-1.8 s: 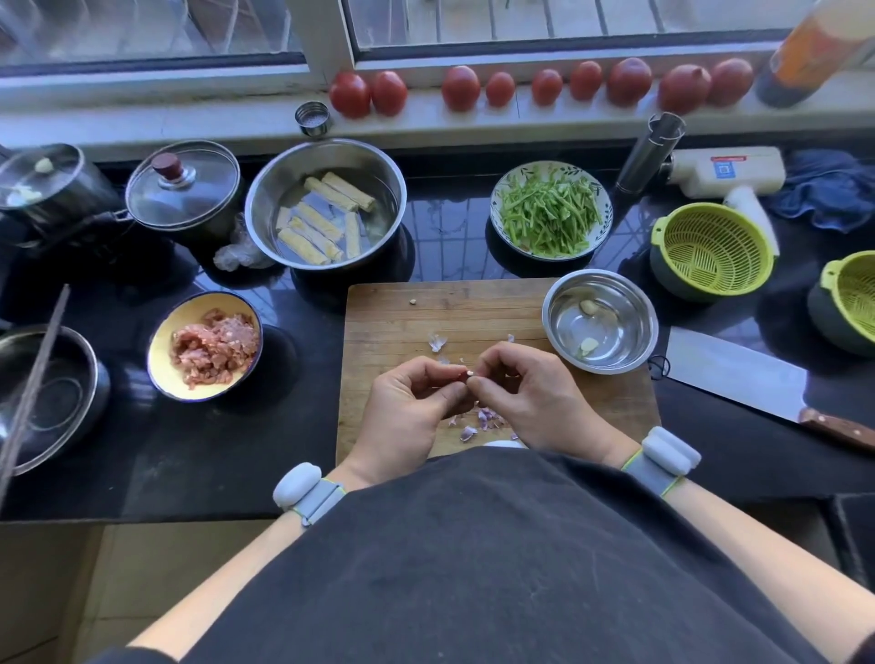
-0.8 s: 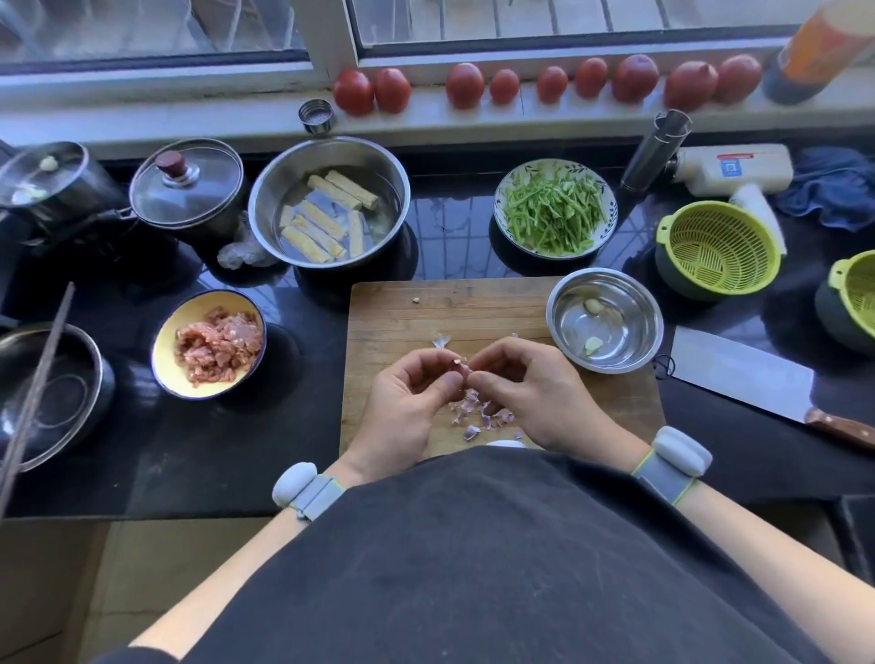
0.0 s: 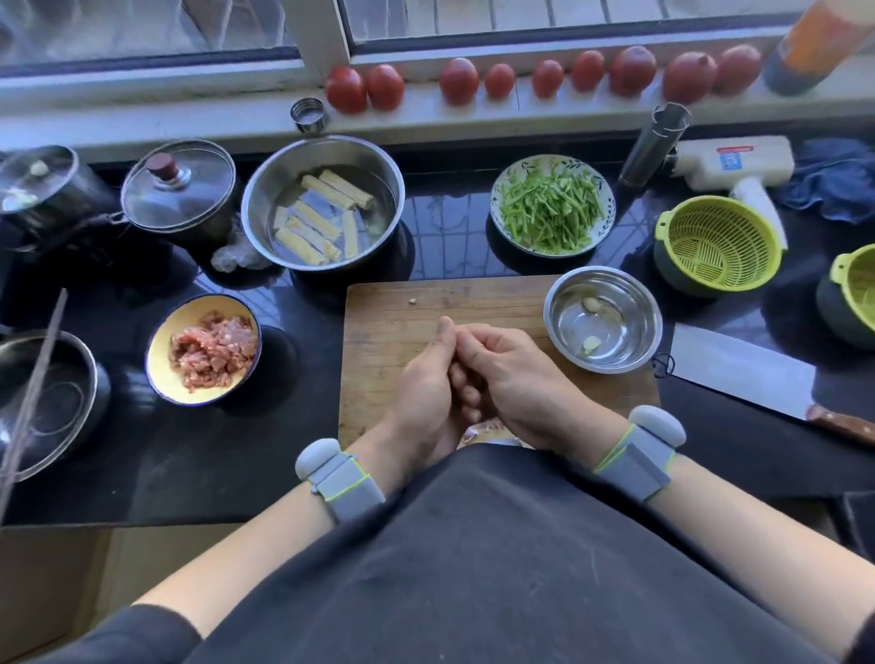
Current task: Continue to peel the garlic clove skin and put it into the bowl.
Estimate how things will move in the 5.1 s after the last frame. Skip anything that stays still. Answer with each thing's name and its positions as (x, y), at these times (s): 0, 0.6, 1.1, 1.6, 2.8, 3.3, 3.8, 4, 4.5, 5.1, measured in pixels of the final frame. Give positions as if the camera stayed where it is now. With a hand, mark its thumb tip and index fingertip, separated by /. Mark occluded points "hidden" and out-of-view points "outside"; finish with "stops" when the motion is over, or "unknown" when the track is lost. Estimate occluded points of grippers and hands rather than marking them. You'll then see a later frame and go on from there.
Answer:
small purple-skinned garlic clove: hidden hidden hidden hidden (451, 359) (463, 362) (466, 364) (473, 375) (466, 360) (471, 373)
left hand: (446, 320)/(484, 352) (455, 331)/(498, 345) (466, 365)/(486, 340) (460, 376)/(477, 356) (450, 369)/(455, 360) (457, 367)/(460, 354) (457, 364)/(462, 355) (462, 375)/(467, 366) (458, 366)/(466, 345) (464, 369)/(479, 373)
right hand: (452, 331)/(437, 362) (461, 343)/(443, 367) (469, 355)/(468, 383) (453, 363)/(453, 391) (491, 350)/(490, 357) (471, 363)/(466, 365) (476, 365)/(469, 371) (484, 374)/(478, 385) (478, 360)/(475, 368) (483, 372)/(489, 380)

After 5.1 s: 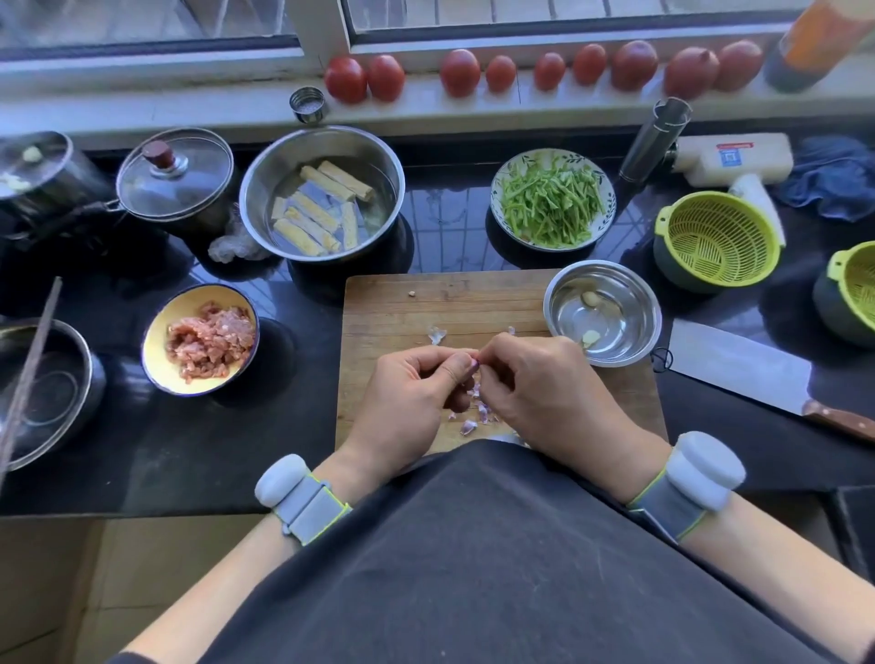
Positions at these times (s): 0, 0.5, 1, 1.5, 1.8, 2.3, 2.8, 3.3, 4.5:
small purple-skinned garlic clove: (473, 363) (462, 380) (455, 383) (468, 381) (454, 367) (467, 368) (477, 374) (449, 355) (465, 369)
left hand: (466, 359)/(481, 362) (458, 377)/(479, 376) (450, 383)/(462, 372) (461, 385)/(465, 376) (450, 375)/(455, 364) (460, 373)/(462, 370) (458, 374)/(469, 374) (446, 362)/(446, 349) (468, 378)/(469, 363)
right hand: (486, 361)/(491, 369) (501, 366)/(498, 380) (499, 373)/(500, 385) (478, 369)/(483, 376) (496, 368)/(506, 391) (470, 368)/(467, 382) (482, 378)/(482, 385) (484, 371)/(482, 373) (472, 371)/(475, 372)

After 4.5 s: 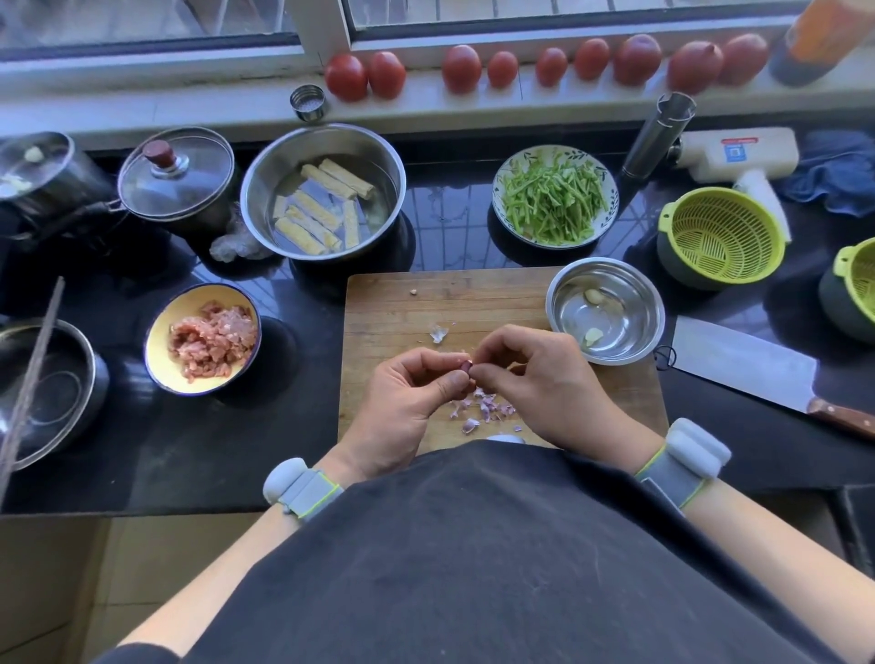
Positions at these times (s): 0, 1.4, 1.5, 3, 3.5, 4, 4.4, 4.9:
small purple-skinned garlic clove: (466, 368) (473, 370) (475, 375) (431, 393) (443, 379) (471, 348) (474, 338) (491, 347)
left hand: (469, 377)/(470, 362) (475, 383)/(472, 369) (475, 386)/(472, 370) (429, 403)/(430, 378) (454, 393)/(456, 369) (483, 355)/(492, 350) (485, 344)/(487, 342) (506, 364)/(500, 350)
right hand: (473, 370)/(476, 371) (480, 365)/(479, 371) (483, 369)/(483, 377) (441, 392)/(438, 394) (451, 381)/(443, 383) (496, 371)/(486, 355) (498, 353)/(494, 350) (500, 354)/(496, 362)

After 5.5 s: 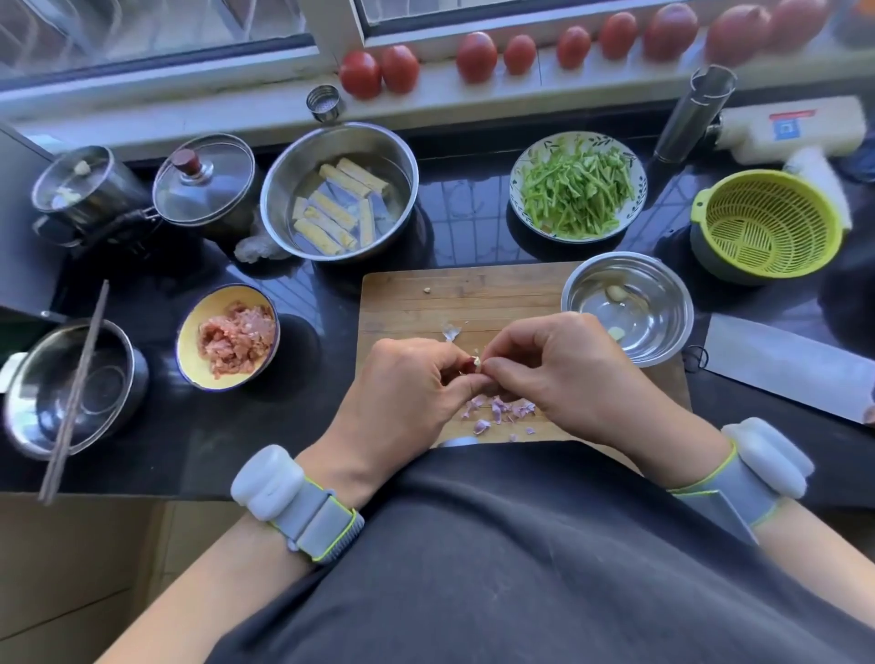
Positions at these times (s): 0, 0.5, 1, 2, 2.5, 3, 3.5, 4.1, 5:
small purple-skinned garlic clove: (474, 364) (483, 382) (492, 378) (472, 372) (480, 368) (481, 371) (473, 361) (457, 361) (475, 365)
left hand: (494, 374)/(476, 376) (501, 393)/(471, 416) (500, 387)/(495, 402) (474, 377)/(498, 363) (479, 370)/(487, 368) (482, 374)/(489, 367) (472, 367)/(483, 349) (456, 360)/(470, 349) (468, 366)/(472, 365)
right hand: (488, 362)/(483, 374) (497, 382)/(507, 392) (509, 379)/(511, 387) (482, 372)/(481, 368) (497, 370)/(488, 374) (496, 372)/(493, 380) (494, 372)/(492, 379) (510, 369)/(493, 367) (486, 364)/(485, 371)

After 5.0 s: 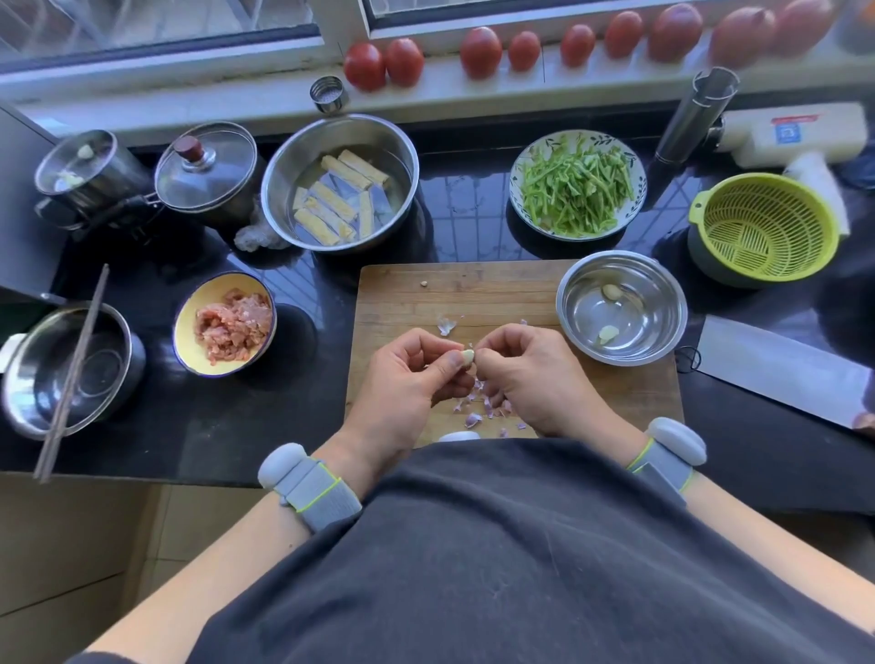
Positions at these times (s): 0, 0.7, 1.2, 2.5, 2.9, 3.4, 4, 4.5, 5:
small purple-skinned garlic clove: (466, 357) (447, 342) (461, 354) (465, 355) (438, 345) (461, 353) (469, 355) (452, 343) (461, 352)
left hand: (459, 358)/(463, 357) (450, 350)/(456, 343) (457, 363)/(463, 350) (461, 362)/(476, 354) (438, 346)/(454, 339) (454, 358)/(470, 353) (463, 358)/(479, 354) (447, 347)/(463, 340) (455, 358)/(466, 353)
right hand: (477, 356)/(476, 364) (478, 358)/(476, 363) (475, 353)/(468, 357) (477, 357)/(476, 364) (504, 360)/(508, 377) (473, 353)/(466, 355) (474, 349)/(472, 356) (483, 354)/(485, 362) (470, 350)/(464, 351)

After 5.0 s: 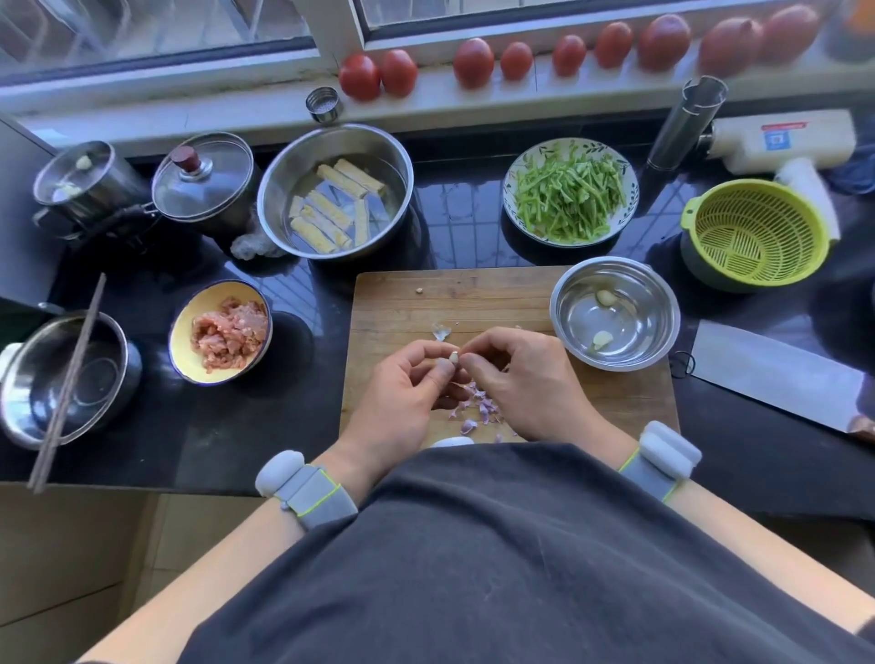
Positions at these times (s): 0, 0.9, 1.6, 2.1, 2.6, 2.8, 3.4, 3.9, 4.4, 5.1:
small purple-skinned garlic clove: (454, 359) (457, 358) (456, 357) (451, 355) (443, 358) (453, 362) (460, 380) (449, 361) (450, 357) (453, 351)
right hand: (463, 356)/(457, 358) (468, 359)/(472, 365) (465, 352)/(461, 355) (473, 363)/(481, 371) (499, 368)/(482, 365) (461, 366)/(461, 366) (465, 398)/(477, 393) (477, 366)/(488, 376) (455, 358)/(456, 354) (457, 357)/(456, 354)

